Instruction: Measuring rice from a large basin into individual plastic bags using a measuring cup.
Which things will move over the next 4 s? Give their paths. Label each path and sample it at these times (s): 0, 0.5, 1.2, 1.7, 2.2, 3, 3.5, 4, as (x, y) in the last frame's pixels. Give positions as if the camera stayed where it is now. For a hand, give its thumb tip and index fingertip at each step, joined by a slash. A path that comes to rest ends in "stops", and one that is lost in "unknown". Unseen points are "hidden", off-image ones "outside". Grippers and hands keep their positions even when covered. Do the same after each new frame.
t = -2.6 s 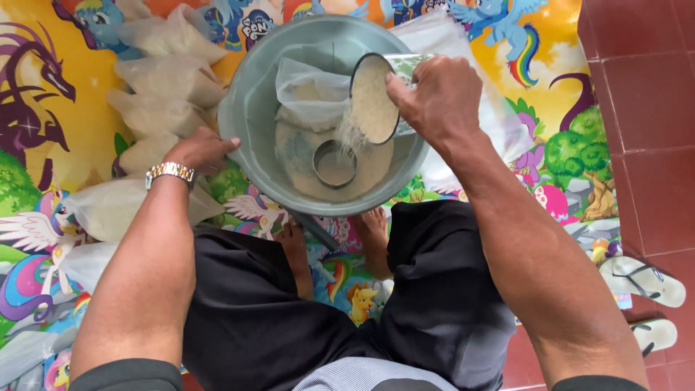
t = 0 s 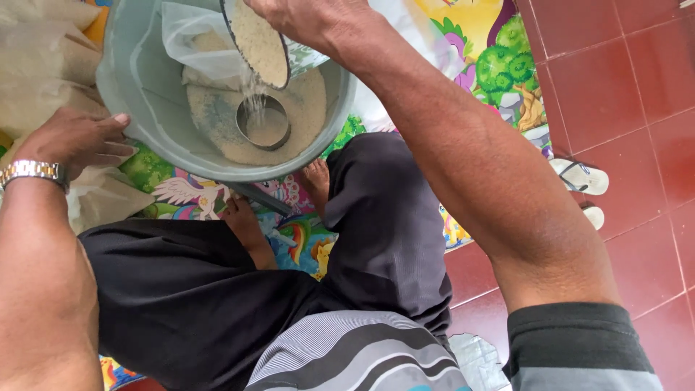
green and white patterned enamel mug: hidden hidden (282, 53) (286, 49) (296, 38) (293, 35) stops
left hand: (122, 119)/(121, 141) (123, 119)/(122, 139) (133, 131)/(133, 148) (136, 130)/(136, 144) (129, 132)/(134, 146) stops

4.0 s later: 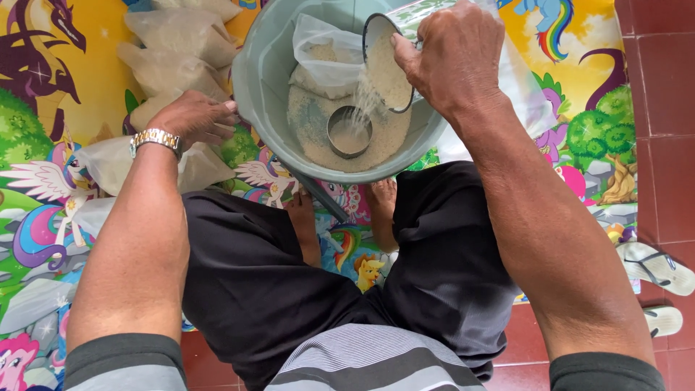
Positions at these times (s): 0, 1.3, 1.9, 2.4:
green and white patterned enamel mug: (406, 56) (391, 60) (394, 58) (398, 56)
right hand: (396, 35)/(436, 47) (381, 38)/(425, 59) (388, 35)/(426, 45) (393, 32)/(428, 42)

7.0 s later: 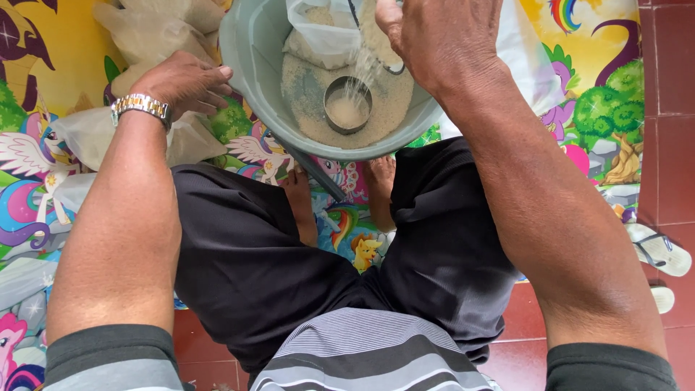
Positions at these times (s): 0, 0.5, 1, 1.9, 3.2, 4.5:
green and white patterned enamel mug: (389, 26) (387, 26) (386, 26) (384, 25) (382, 29) (374, 24)
left hand: (228, 73)/(225, 85) (225, 72)/(224, 87) (227, 72)/(224, 83) (230, 66)/(228, 78) (232, 64)/(230, 77) (369, 62)/(423, 55)

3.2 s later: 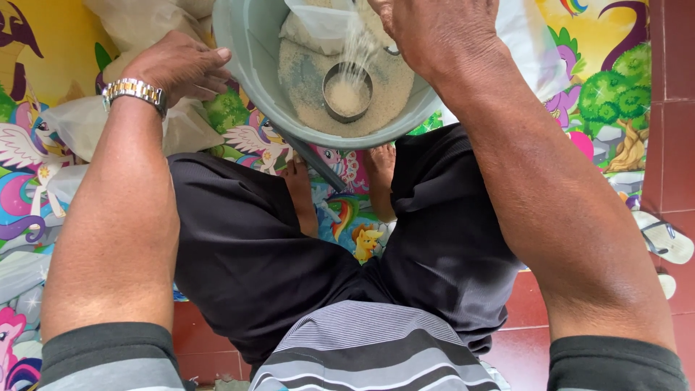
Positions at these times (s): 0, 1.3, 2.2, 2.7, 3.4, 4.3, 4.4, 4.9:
green and white patterned enamel mug: (380, 17) (373, 12) (402, 11) (403, 16) (400, 9) outside outside (401, 3)
dark gray leveling pipe: (319, 165) (319, 165) (319, 165) (319, 165) (319, 165) (305, 170) (305, 170) (279, 166)
left hand: (227, 55)/(225, 68) (367, 51)/(423, 43) (393, 74)/(390, 75) (393, 76)/(395, 78) (368, 175)/(376, 184) (332, 185)/(333, 189) (332, 187)/(334, 191) (284, 185)/(266, 192)
right hand: (432, 94)/(452, 97) outside (413, 25)/(441, 25) (426, 30)/(464, 45) (414, 17)/(455, 32) (420, 10)/(468, 29) (415, 5)/(468, 26) (409, 7)/(459, 31)

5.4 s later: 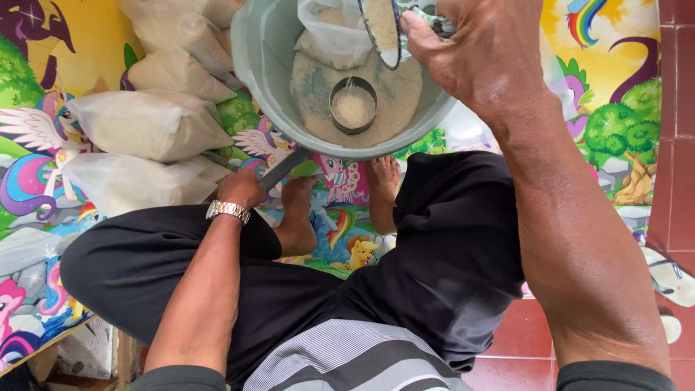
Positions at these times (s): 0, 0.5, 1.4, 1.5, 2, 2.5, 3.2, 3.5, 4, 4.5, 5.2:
green and white patterned enamel mug: (404, 20) (400, 17) (404, 8) (406, 7) outside outside outside outside outside outside outside
dark gray leveling pipe: (280, 171) (271, 150) (288, 175) (288, 175) hidden hidden hidden hidden hidden hidden hidden
left hand: (256, 188)/(251, 190) (272, 174)/(267, 176) (277, 124)/(277, 130) (276, 123)/(277, 126) (281, 118)/(268, 110) (280, 114)/(268, 111) stops
right hand: (412, 11)/(444, 34) (406, 5)/(435, 22) (402, 4)/(443, 32) (409, 6)/(454, 31) (411, 17)/(447, 42) (416, 14)/(449, 35) (401, 2)/(435, 23) (392, 6)/(428, 22) outside/(439, 21) (404, 2)/(444, 24) (415, 4)/(454, 25)

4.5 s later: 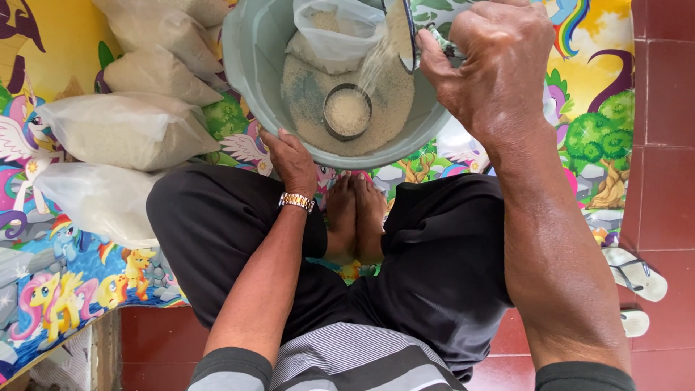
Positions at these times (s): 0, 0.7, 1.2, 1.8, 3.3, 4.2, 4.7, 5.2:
green and white patterned enamel mug: (428, 22) (435, 24) (427, 29) (423, 30) (419, 42) (405, 45) stops
right hand: (426, 34)/(470, 61) (437, 37)/(480, 63) (425, 41)/(469, 65) (419, 42)/(464, 63) (417, 39)/(448, 59) (405, 30)/(422, 39) (409, 21)/(418, 21) (410, 24)/(414, 19)

